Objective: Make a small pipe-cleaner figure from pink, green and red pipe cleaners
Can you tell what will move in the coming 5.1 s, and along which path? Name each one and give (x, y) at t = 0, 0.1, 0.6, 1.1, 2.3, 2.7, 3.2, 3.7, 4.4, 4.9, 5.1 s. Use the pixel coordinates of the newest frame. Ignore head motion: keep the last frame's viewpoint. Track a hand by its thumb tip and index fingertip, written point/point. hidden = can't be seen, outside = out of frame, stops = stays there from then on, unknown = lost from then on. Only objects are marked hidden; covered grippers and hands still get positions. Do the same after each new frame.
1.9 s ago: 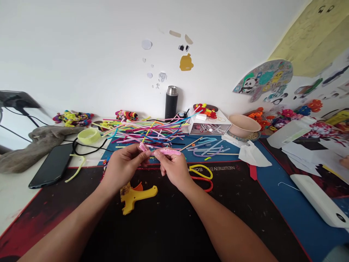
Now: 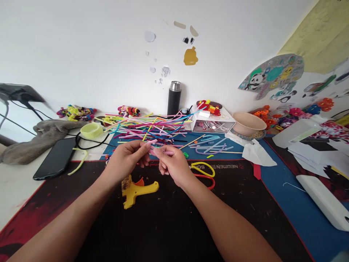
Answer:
folded pink pipe cleaner: (152, 149) (152, 149) (155, 154) (156, 154) (152, 147) (152, 147) (157, 155) (156, 156) (154, 157) (153, 154) (146, 146)
left hand: (156, 146)/(150, 158) (157, 145)/(150, 158) (156, 154)/(147, 166) (157, 152)/(147, 165) (157, 145)/(154, 148) (156, 145)/(155, 149) (160, 150)/(156, 153) (163, 152)/(157, 151) (159, 149)/(155, 152) (157, 149)/(152, 149) (154, 143)/(149, 145)
right hand: (154, 147)/(158, 156) (154, 148)/(158, 156) (153, 149)/(157, 155) (155, 147)/(158, 156) (155, 147)/(156, 156) (154, 148)/(155, 157) (156, 145)/(156, 153) (158, 146)/(156, 157) (154, 149)/(155, 161) (153, 149)/(152, 160) (150, 153)/(149, 158)

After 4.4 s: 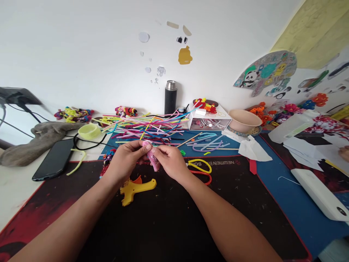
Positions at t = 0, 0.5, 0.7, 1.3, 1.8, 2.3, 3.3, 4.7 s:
folded pink pipe cleaner: (151, 154) (150, 151) (142, 144) (146, 146) (144, 147) (148, 147) (146, 151) (142, 145)
left hand: (155, 147)/(151, 149) (153, 146)/(149, 147) (149, 141)/(145, 143) (150, 145)/(147, 147) (151, 144)/(146, 148) (151, 143)/(148, 146) (151, 150)/(146, 153) (150, 144)/(144, 147)
right hand: (151, 147)/(152, 159) (149, 147)/(149, 158) (147, 150)/(146, 156) (148, 152)/(151, 159) (146, 154)/(148, 159) (150, 148)/(153, 153) (145, 157)/(149, 161) (145, 151)/(150, 158)

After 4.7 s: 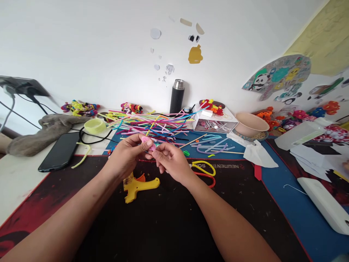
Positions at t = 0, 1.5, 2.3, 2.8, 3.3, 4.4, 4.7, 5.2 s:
folded pink pipe cleaner: (149, 143) (152, 149) (150, 149) (152, 150) (152, 151) (155, 150) (152, 151) (151, 151)
left hand: (158, 143)/(151, 146) (153, 151)/(150, 152) (155, 147)/(149, 152) (157, 149)/(150, 153) (158, 149)/(151, 154) (159, 147)/(152, 153) (159, 148)/(150, 155) (160, 146)/(149, 154)
right hand: (151, 150)/(155, 156) (156, 148)/(161, 156) (161, 142)/(157, 152) (158, 146)/(158, 151) (157, 147)/(158, 151) (157, 145)/(158, 152) (156, 147)/(159, 153) (155, 149)/(155, 152)

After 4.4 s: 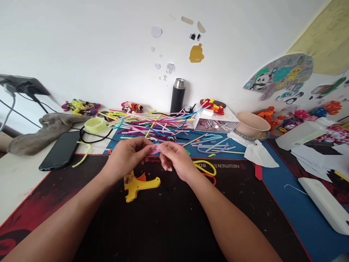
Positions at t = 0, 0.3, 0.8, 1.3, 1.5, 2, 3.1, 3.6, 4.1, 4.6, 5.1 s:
left hand: (160, 147)/(153, 152) (160, 147)/(150, 155) (161, 146)/(150, 154) (162, 148)/(151, 159) (158, 156)/(154, 159) (154, 153)/(148, 163) (153, 153)/(150, 156) (154, 151)/(155, 152) (155, 150)/(153, 154) stops
right hand: (158, 145)/(159, 151) (157, 146)/(160, 152) (155, 149)/(156, 151) (151, 156)/(156, 158) (152, 156)/(154, 157) (150, 158)/(156, 163) (152, 154)/(156, 162) (151, 154)/(154, 161) (153, 151)/(154, 162) (152, 154)/(150, 154) (153, 151)/(153, 157)

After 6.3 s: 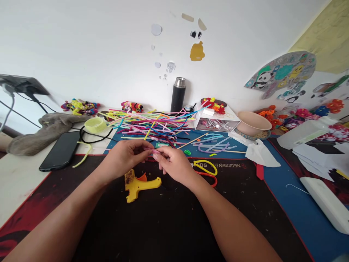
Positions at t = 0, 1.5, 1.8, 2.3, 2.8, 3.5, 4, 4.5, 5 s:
folded pink pipe cleaner: (155, 152) (155, 152) (156, 150) (156, 152) (159, 151) (159, 149) stops
left hand: (157, 152)/(155, 153) (152, 150)/(152, 152) (153, 149)/(154, 149) (156, 151)/(157, 152) (159, 152)/(163, 149) (162, 149)/(162, 149) (159, 146)/(158, 148) (156, 149)/(159, 147) (157, 147)/(160, 145)
right hand: (153, 155)/(152, 157) (155, 154)/(150, 160) (155, 153)/(151, 157) (154, 155)/(156, 163) (154, 153)/(160, 158) (156, 147)/(163, 155) (158, 147)/(159, 146) stops

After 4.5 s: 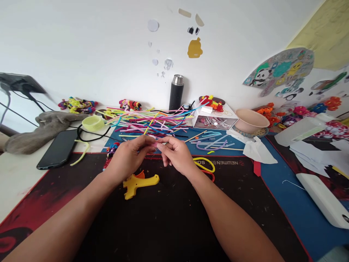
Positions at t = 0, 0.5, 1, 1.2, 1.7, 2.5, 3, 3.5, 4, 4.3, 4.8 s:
folded pink pipe cleaner: (155, 145) (158, 145) (155, 145) (155, 146) (155, 147) (152, 144) (153, 147) (153, 148) (152, 147) (149, 142) (151, 145)
left hand: (153, 146)/(156, 144) (154, 144)/(158, 143) (154, 145)/(154, 146) (155, 146)/(155, 146) (157, 150)/(160, 146) (156, 142)/(148, 156) (160, 148)/(152, 160) (159, 147)/(150, 161) (157, 149)/(155, 143) (154, 145)/(152, 143) (153, 145)/(153, 145)

